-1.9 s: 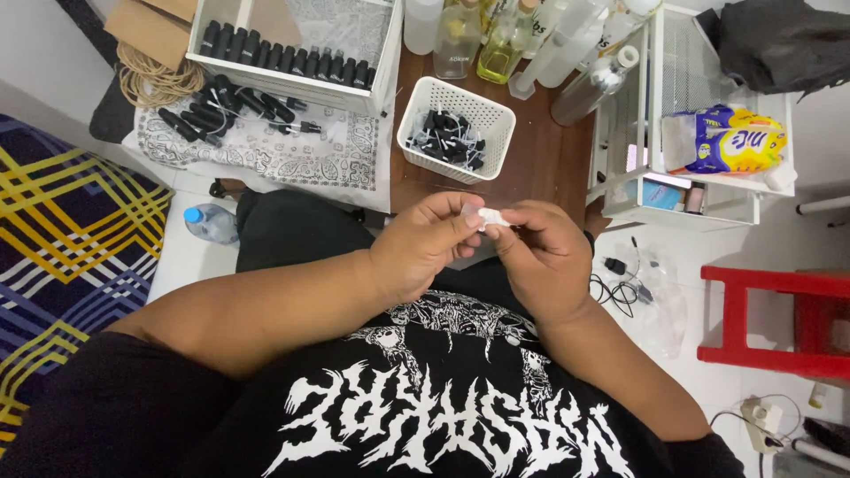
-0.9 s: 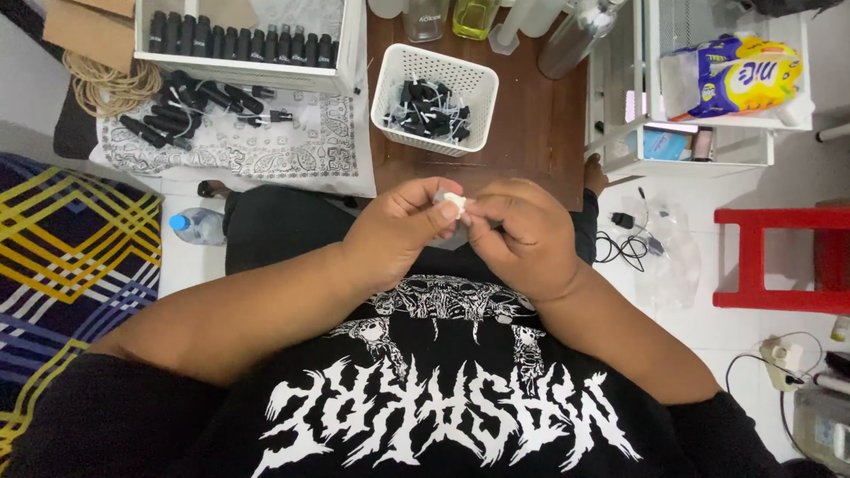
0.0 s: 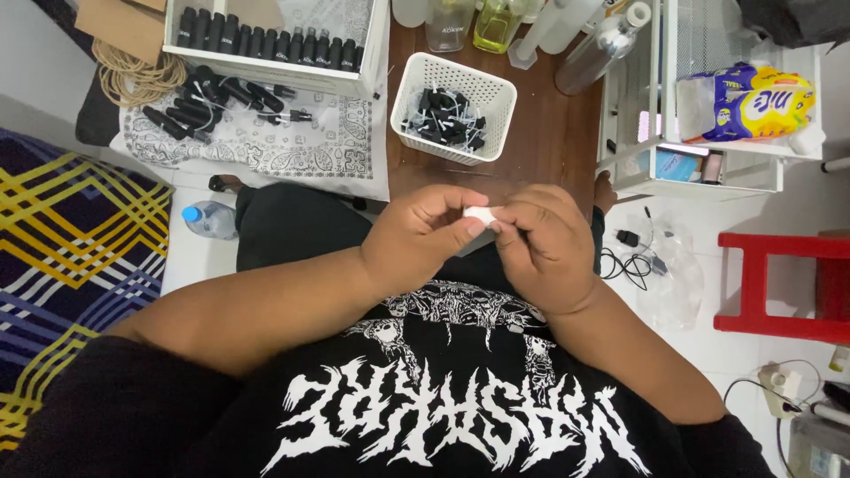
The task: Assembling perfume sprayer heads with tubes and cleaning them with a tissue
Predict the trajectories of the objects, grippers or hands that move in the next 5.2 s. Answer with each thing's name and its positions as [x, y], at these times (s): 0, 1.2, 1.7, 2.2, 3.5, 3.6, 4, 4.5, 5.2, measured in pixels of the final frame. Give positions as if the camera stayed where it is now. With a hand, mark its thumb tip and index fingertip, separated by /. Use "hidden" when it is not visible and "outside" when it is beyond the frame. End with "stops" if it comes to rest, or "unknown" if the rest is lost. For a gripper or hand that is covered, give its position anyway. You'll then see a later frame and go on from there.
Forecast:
crumpled white tissue: [479, 215] [478, 223] [487, 220] [489, 223] [505, 237] [504, 235] [525, 181] [532, 178] [507, 164]
small clear plastic cap: hidden [459, 223] [466, 221] hidden hidden hidden [456, 162] [377, 131] hidden
left hand: [481, 224]/[482, 205] [488, 231]/[486, 209] [498, 223]/[500, 214] [474, 210]/[477, 230] [509, 248]/[520, 234] [507, 246]/[517, 234] [460, 180]/[457, 142] [391, 142]/[379, 130] [296, 133]/[296, 119]
right hand: [493, 219]/[494, 216] [494, 223]/[494, 223] [502, 221]/[502, 218] [497, 222]/[500, 221] [514, 231]/[512, 229] [511, 229]/[510, 228] [534, 187]/[531, 188] [539, 183]/[547, 176] [517, 159]/[509, 152]

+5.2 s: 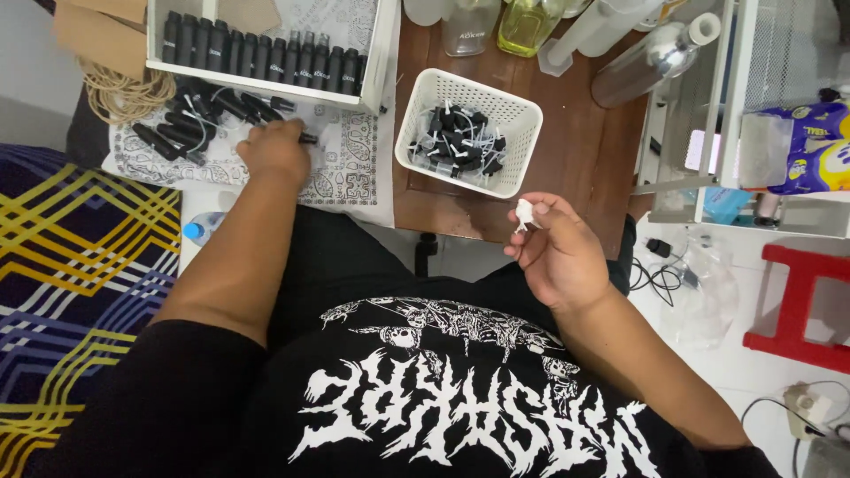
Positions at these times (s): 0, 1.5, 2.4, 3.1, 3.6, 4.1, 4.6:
crumpled white tissue: [525, 212] [513, 273] [515, 278] [515, 282] [508, 284] [480, 289] [482, 304]
black sprayer head: [307, 138] [232, 104] [209, 125] [217, 130] [242, 158] [433, 304] [454, 294]
thin translucent dip tube: hidden [271, 153] [276, 172] [288, 183] [296, 222] [440, 373] [424, 324]
left hand: [297, 147]/[298, 129] [206, 116]/[223, 95] [176, 116]/[206, 132] [182, 123]/[217, 140] [197, 153]/[247, 179] [446, 318]/[462, 302] [463, 306]/[475, 283]
right hand: [537, 209]/[528, 198] [516, 265]/[511, 259] [521, 272]/[516, 266] [520, 275]/[516, 269] [516, 278]/[509, 271] [494, 284]/[479, 265] [476, 308]/[470, 298]

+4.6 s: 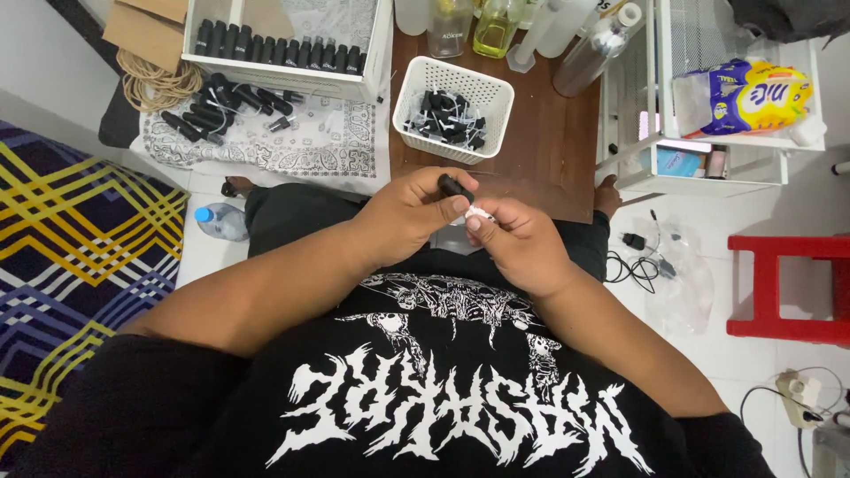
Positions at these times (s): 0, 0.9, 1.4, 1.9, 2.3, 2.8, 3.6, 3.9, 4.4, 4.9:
crumpled white tissue: [478, 214] [479, 220] [458, 215] [448, 191] [441, 174] [432, 153] [443, 188] [444, 189] [442, 199] [446, 208]
black sprayer head: [454, 189] [356, 122] [449, 208] [415, 187] [391, 154] [413, 163] [426, 194] [418, 197] [413, 202] [417, 209]
thin translucent dip tube: [432, 204] [405, 132] hidden hidden hidden hidden hidden hidden hidden hidden
left hand: [463, 200]/[471, 183] [377, 126]/[379, 112] [443, 211]/[446, 225] [411, 180]/[420, 195] [392, 159]/[397, 151] [424, 166]/[424, 153] [424, 179]/[426, 213] [432, 201]/[429, 186] [423, 209]/[415, 192] [429, 219]/[424, 201]
right hand: [473, 217]/[467, 210] [477, 218]/[468, 218] [456, 193]/[449, 198] [466, 142]/[458, 170] [468, 105]/[463, 124] [438, 151]/[429, 151] [435, 189]/[428, 185] [440, 192]/[433, 196] [436, 199]/[431, 211] [440, 206]/[438, 219]

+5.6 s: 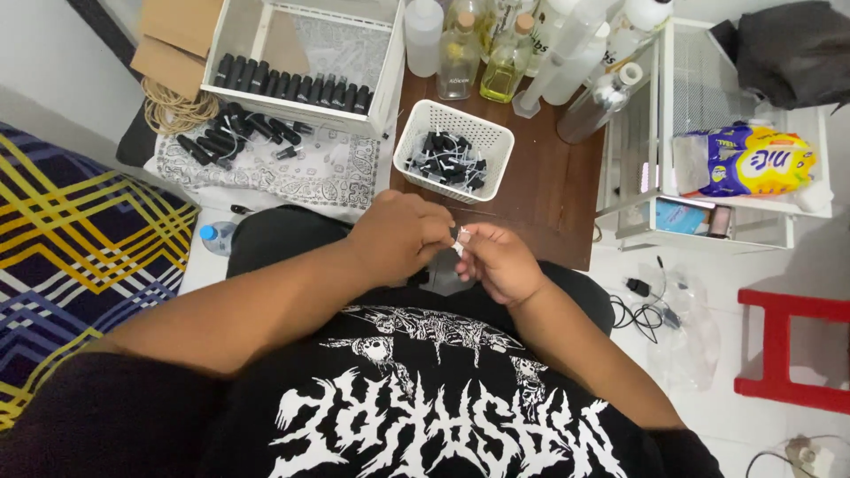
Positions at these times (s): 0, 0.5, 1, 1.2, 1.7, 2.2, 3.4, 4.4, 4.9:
crumpled white tissue: [461, 240] [498, 215] [503, 205] [505, 201] [512, 216] [521, 206] [474, 209] [466, 208] [496, 207]
black sprayer head: [452, 232] [417, 157] hidden hidden hidden hidden hidden hidden hidden
black sprayer head: [287, 153] [287, 153] [287, 153] [289, 152] [293, 150] [310, 148] hidden hidden hidden
thin translucent dip tube: hidden hidden hidden hidden hidden hidden [496, 194] [455, 221] [451, 189]
left hand: [447, 243]/[442, 245] [425, 169]/[423, 155] [367, 143]/[374, 149] [310, 155]/[321, 134] [295, 160]/[291, 147] [325, 157]/[323, 161] [451, 227]/[443, 244] [445, 223]/[441, 241] [436, 201]/[442, 222]
right hand: [459, 236]/[455, 238] [500, 211]/[501, 211] [504, 191]/[499, 196] [506, 188]/[499, 192] [516, 211]/[515, 217] [526, 205]/[527, 207] [475, 207]/[474, 200] [464, 206]/[466, 204] [501, 198]/[497, 189]

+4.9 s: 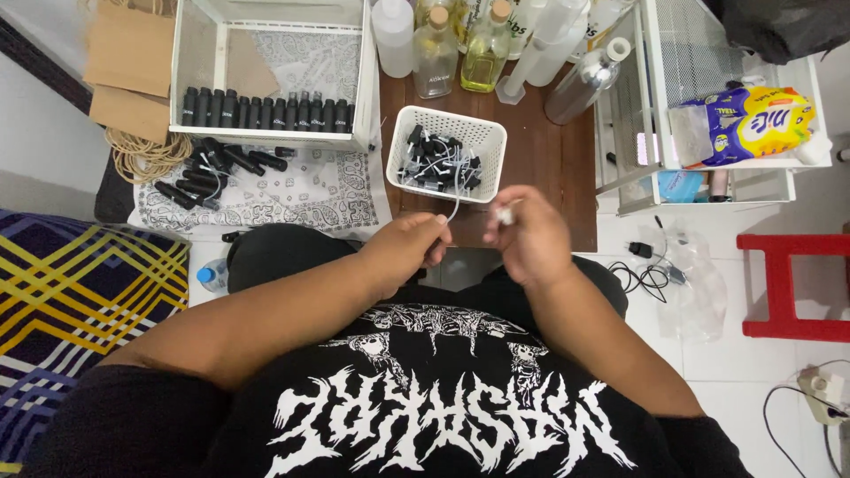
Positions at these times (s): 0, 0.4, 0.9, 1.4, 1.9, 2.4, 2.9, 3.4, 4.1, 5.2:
crumpled white tissue: [503, 215] [466, 244] [470, 203] [453, 213] [452, 223] [459, 234] [465, 237] [492, 233] [486, 259] hidden
black sprayer head: hidden [446, 233] [415, 219] [421, 215] [419, 223] [432, 235] [449, 235] [455, 245] [469, 256] [474, 264]
thin translucent dip tube: [456, 206] [460, 200] [456, 166] hidden hidden hidden hidden hidden hidden hidden
left hand: [442, 221]/[451, 241] [451, 235]/[455, 249] [419, 232]/[430, 216] [427, 221]/[430, 210] [433, 220]/[439, 219] [447, 235]/[447, 229] [445, 230]/[436, 247] [456, 250]/[455, 242] [457, 236]/[446, 268] [411, 204]/[409, 235]
right hand: [506, 205]/[501, 197] [455, 210]/[446, 225] [462, 168]/[464, 181] [456, 221]/[447, 201] [456, 232]/[451, 210] [454, 239]/[450, 227] [462, 237]/[461, 229] [491, 229]/[480, 218] [454, 265]/[464, 257] [465, 264]/[484, 251]

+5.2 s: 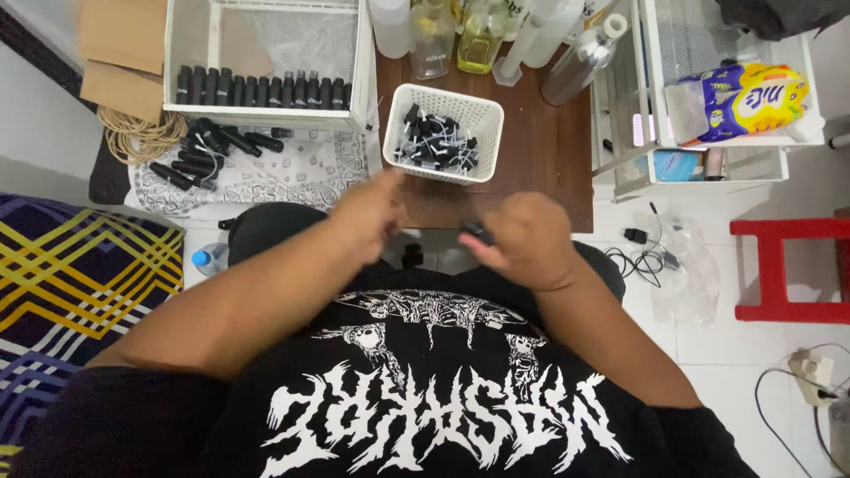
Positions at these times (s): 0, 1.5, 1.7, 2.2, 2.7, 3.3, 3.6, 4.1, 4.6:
crumpled white tissue: hidden [473, 228] [479, 222] [484, 215] [478, 212] [471, 209] [464, 202] [460, 226] [474, 210]
black sprayer head: [474, 232] [459, 227] [467, 217] [471, 210] [477, 211] [437, 206] [439, 215] [435, 214] [458, 197]
left hand: [410, 181]/[408, 212] [444, 218]/[463, 216] [439, 215]/[453, 211] [413, 204]/[431, 197] [417, 208]/[430, 196] [442, 220]/[437, 213] [441, 222]/[437, 215] [447, 224]/[449, 212] [464, 203]/[465, 191]
right hand: [464, 238]/[483, 225] [437, 249]/[445, 210] [447, 235]/[453, 208] [459, 216]/[462, 203] [469, 222]/[464, 205] [472, 228]/[471, 193] [461, 213]/[461, 191] [451, 230]/[447, 234] [464, 216]/[461, 211]

